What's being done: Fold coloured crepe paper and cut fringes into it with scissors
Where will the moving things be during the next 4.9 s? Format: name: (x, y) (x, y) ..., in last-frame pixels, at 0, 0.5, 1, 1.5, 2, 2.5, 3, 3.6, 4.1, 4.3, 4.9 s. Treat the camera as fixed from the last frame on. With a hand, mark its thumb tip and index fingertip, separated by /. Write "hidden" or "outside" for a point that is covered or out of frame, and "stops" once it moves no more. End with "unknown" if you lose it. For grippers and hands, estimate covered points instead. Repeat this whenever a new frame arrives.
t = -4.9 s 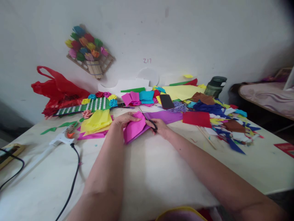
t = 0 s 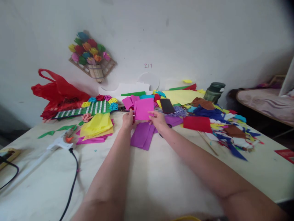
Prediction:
black-handled scissors: hidden (159, 129) (158, 128) (158, 127) (155, 116) (147, 115) (146, 113) (148, 114) stops
folded pink crepe paper: (144, 109) (144, 102) stops
long purple crepe paper strip: (172, 120) (172, 120) (172, 120) (172, 120) (172, 120) (172, 120) (172, 120) (172, 120) (169, 124) (169, 123) (164, 124)
folded purple crepe paper piece: (142, 136) (142, 136) (142, 137) (141, 135) (140, 135) (140, 136) (140, 136) (139, 135) (138, 132) (137, 131) (134, 127)
right hand: (149, 116)/(147, 112) (153, 111)/(152, 112) (162, 130)/(160, 126) (166, 128)/(161, 126) (161, 119)/(159, 115) (151, 117)/(152, 115) (150, 114)/(150, 112) (150, 119)/(149, 116) (152, 127)/(151, 121) (153, 125)/(152, 121) (156, 119)/(156, 118)

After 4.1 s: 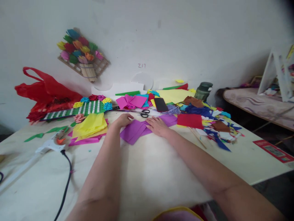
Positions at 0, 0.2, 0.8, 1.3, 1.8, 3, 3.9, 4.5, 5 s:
long purple crepe paper strip: (162, 122) (161, 121) (158, 121) (161, 107) (155, 113) (160, 122) (165, 132) (166, 138) (162, 137)
folded purple crepe paper piece: (133, 131) (132, 130) (128, 126) (122, 128) (122, 128) (122, 128) (122, 128) (122, 128) (131, 126)
left hand: (132, 123)/(133, 119) (129, 122)/(132, 119) (129, 120)/(130, 114) (143, 118)/(143, 110) (138, 106)/(137, 104) (143, 120)/(141, 121) (139, 122)/(139, 124) (138, 126)/(139, 128) (125, 123)/(123, 124)
right hand: (147, 125)/(145, 120) (147, 123)/(146, 120) (150, 118)/(150, 117) (155, 103)/(154, 101) (153, 114)/(156, 115) (160, 115)/(159, 115) (178, 126)/(176, 123) (148, 134)/(147, 121) (149, 129)/(145, 124)

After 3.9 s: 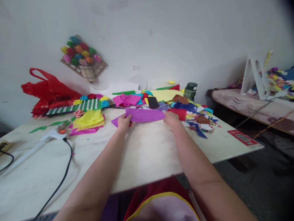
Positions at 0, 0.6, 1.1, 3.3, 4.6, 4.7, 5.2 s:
long purple crepe paper strip: (145, 115) (147, 117) (146, 117) (144, 121) stops
folded purple crepe paper piece: (116, 122) (116, 122) (125, 119) (121, 127) hidden hidden hidden
left hand: (131, 115)/(131, 117) (131, 120)/(132, 121) (119, 117)/(118, 118) (129, 121)/(124, 121) (125, 122)/(123, 120) (121, 122)/(120, 119) (121, 121)/(119, 119)
right hand: (166, 120)/(165, 117) (139, 126)/(138, 115) (140, 122)/(137, 118) (141, 119)/(142, 112) (142, 122)/(140, 120) stops

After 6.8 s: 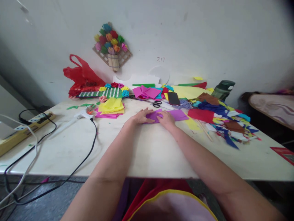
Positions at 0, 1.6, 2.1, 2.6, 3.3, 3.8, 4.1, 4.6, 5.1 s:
left hand: (154, 122)/(155, 112) (153, 119)/(156, 116) (146, 108)/(148, 103) (143, 108)/(139, 110) (156, 112)/(151, 110) (156, 113)/(150, 111) unknown

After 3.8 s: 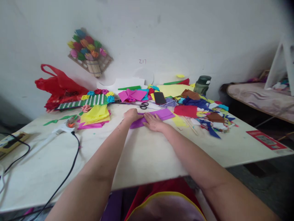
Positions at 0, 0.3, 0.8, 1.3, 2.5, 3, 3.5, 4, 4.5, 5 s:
long purple crepe paper strip: (154, 116) (152, 117) (153, 116) (153, 116) (156, 115) (155, 115) (155, 115) (152, 114) (144, 115) (142, 115)
folded purple crepe paper piece: hidden hidden hidden hidden hidden (137, 124) (138, 123) (134, 122) (131, 121) (131, 121)

